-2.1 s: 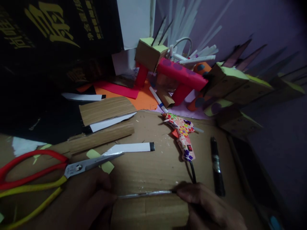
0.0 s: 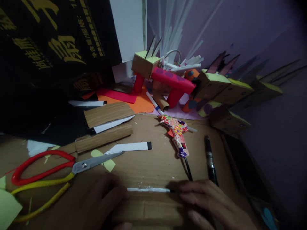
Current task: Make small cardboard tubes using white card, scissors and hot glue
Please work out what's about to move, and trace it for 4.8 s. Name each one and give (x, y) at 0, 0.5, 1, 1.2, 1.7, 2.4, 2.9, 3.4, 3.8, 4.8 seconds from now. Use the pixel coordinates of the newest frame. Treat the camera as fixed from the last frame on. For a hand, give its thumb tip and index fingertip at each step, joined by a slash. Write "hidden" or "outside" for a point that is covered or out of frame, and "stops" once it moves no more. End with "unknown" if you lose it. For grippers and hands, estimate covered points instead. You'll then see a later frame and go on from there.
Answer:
brown cardboard piece with white lining: hidden (141, 207) (139, 221) (141, 229) outside outside outside outside outside outside

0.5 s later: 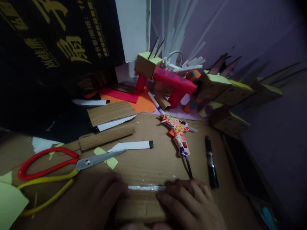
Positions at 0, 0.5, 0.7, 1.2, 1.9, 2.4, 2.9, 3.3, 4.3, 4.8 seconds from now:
brown cardboard piece with white lining: (143, 203) (142, 216) (144, 224) outside outside outside outside outside outside outside
right hand: (157, 222)/(158, 195) outside/(159, 206) outside/(158, 216) outside outside outside outside outside outside outside/(186, 180)

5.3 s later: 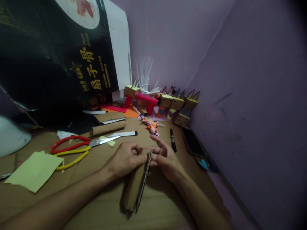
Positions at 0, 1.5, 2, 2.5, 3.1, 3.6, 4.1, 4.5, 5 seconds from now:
brown cardboard piece with white lining: (137, 180) (138, 180) (137, 178) (139, 179) (139, 173) (152, 147) stops
left hand: (148, 157)/(140, 156) (145, 161)/(144, 159) (145, 161)/(143, 159) (150, 171)/(151, 157) (147, 166)/(149, 147) (149, 160)/(149, 147) (142, 158)/(142, 135) (144, 148)/(138, 134) (140, 146)/(136, 134)
right hand: (151, 157)/(151, 137) (150, 157)/(152, 138) (149, 156)/(152, 138) (148, 157)/(154, 138) (146, 165)/(148, 144) (162, 147)/(163, 141) (159, 153)/(161, 138) (159, 151)/(162, 141) (195, 155)/(167, 134)

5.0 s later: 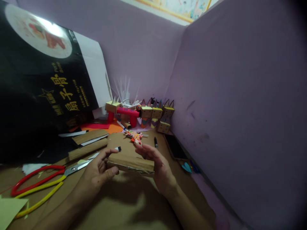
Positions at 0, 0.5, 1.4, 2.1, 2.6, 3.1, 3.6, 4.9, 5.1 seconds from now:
brown cardboard piece with white lining: (131, 164) (140, 172) (126, 167) (127, 160) (127, 160) (126, 162) (130, 161) (129, 179) (130, 186)
left hand: (119, 165)/(116, 152) (130, 176)/(128, 156) (114, 156)/(119, 149) (111, 155)/(109, 143) (108, 160)/(105, 159) (107, 166)/(103, 167) (107, 170)/(103, 172) (121, 177)/(125, 163) (123, 183)/(119, 191)
right hand: (164, 165)/(143, 147) (171, 150)/(147, 166) (148, 170)/(145, 163) (145, 161)/(147, 167) (144, 160)/(151, 167) (144, 161)/(147, 165) (150, 157)/(151, 160) (130, 194)/(135, 173) (139, 184)/(134, 173)

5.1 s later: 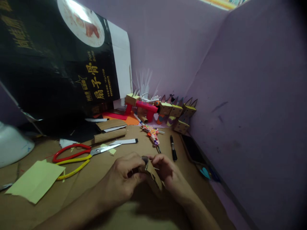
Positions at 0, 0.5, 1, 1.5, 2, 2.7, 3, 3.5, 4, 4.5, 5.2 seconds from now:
brown cardboard piece with white lining: (153, 176) (163, 226) outside outside outside outside (149, 217) (158, 193) (160, 184) outside outside
left hand: (145, 173)/(141, 179) (157, 218)/outside outside outside outside (148, 213)/outside (143, 181)/(139, 203) (152, 190)/(143, 163) (150, 196)/(147, 188) outside outside
right hand: (164, 177)/(155, 165) (166, 226)/(159, 213) outside outside outside (150, 219)/(151, 198) (153, 203)/(138, 209) (165, 182)/(153, 183) (167, 178)/(155, 171) outside/(177, 224) outside

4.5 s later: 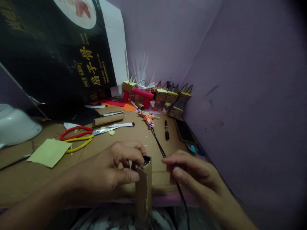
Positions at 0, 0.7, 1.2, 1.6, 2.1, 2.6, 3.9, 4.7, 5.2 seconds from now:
brown cardboard piece with white lining: (144, 188) (148, 211) (145, 205) (141, 209) (142, 215) (141, 218) (143, 188) (141, 148) (143, 136)
left hand: (138, 174)/(142, 180) (153, 192)/(145, 209) (150, 192)/(136, 206) (142, 195)/(136, 211) (144, 199)/(138, 217) (140, 205)/(135, 219) (150, 175)/(150, 180) (149, 146)/(149, 140) (149, 135)/(147, 138)
right hand: (168, 176)/(158, 169) (153, 190)/(151, 190) (147, 196)/(153, 203) (145, 200)/(151, 208) (145, 203)/(154, 211) (145, 206)/(153, 215) (153, 166)/(161, 176) (151, 133)/(151, 126) (147, 122)/(144, 125)

